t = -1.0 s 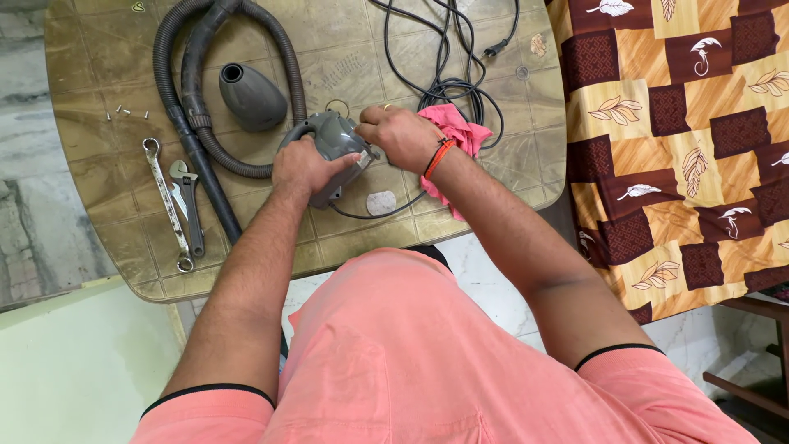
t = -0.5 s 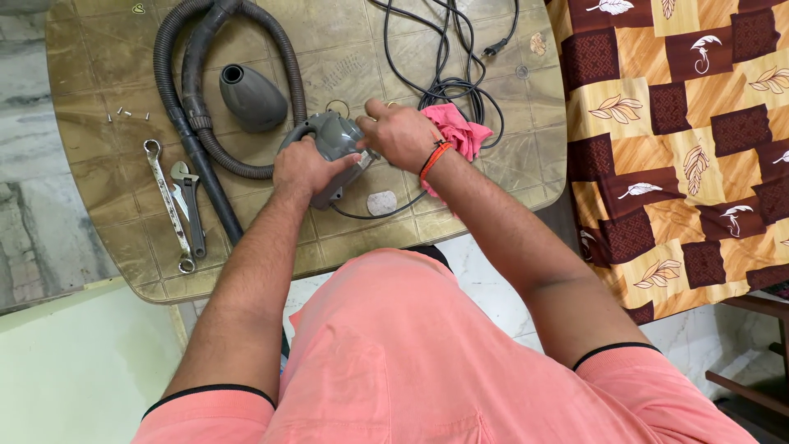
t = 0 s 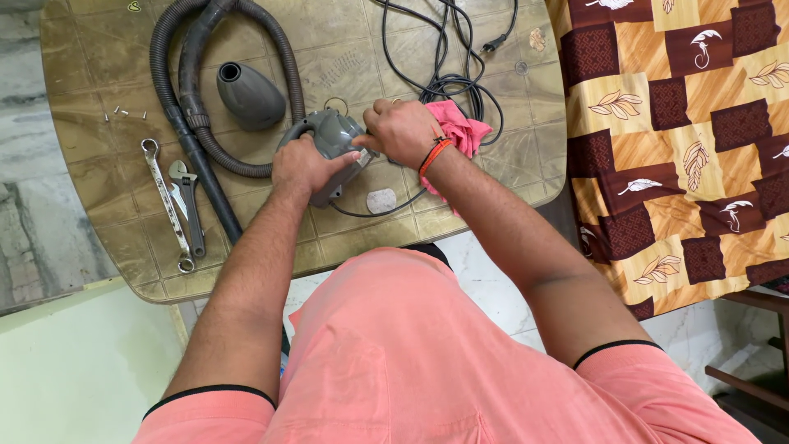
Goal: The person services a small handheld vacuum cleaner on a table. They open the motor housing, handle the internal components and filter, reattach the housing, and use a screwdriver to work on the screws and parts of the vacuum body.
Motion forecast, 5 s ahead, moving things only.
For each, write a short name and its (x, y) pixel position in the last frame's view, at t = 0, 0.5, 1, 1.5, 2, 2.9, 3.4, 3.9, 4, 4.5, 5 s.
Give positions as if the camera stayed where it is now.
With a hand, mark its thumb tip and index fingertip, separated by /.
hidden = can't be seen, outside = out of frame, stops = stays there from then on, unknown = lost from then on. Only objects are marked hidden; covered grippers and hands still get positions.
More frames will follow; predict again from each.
right hand: (359, 145)/(376, 128) (382, 142)/(351, 128) (356, 142)/(375, 134) (366, 144)/(365, 131) (372, 146)/(355, 135) (355, 145)/(369, 131) (361, 147)/(368, 134) (367, 147)/(363, 141) (366, 147)/(364, 140) (368, 145)/(362, 137) (364, 145)/(367, 133)

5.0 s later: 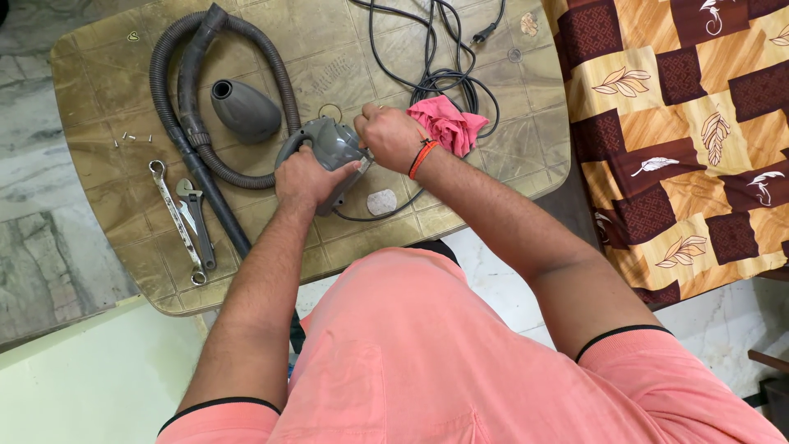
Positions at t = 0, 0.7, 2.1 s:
grey handheld vacuum body: (329, 158) (327, 159) (323, 174)
small dark-handled screwdriver: (365, 149) hidden (359, 126)
left hand: (360, 169)/(308, 162) (357, 170)/(304, 162) (358, 196)/(304, 184)

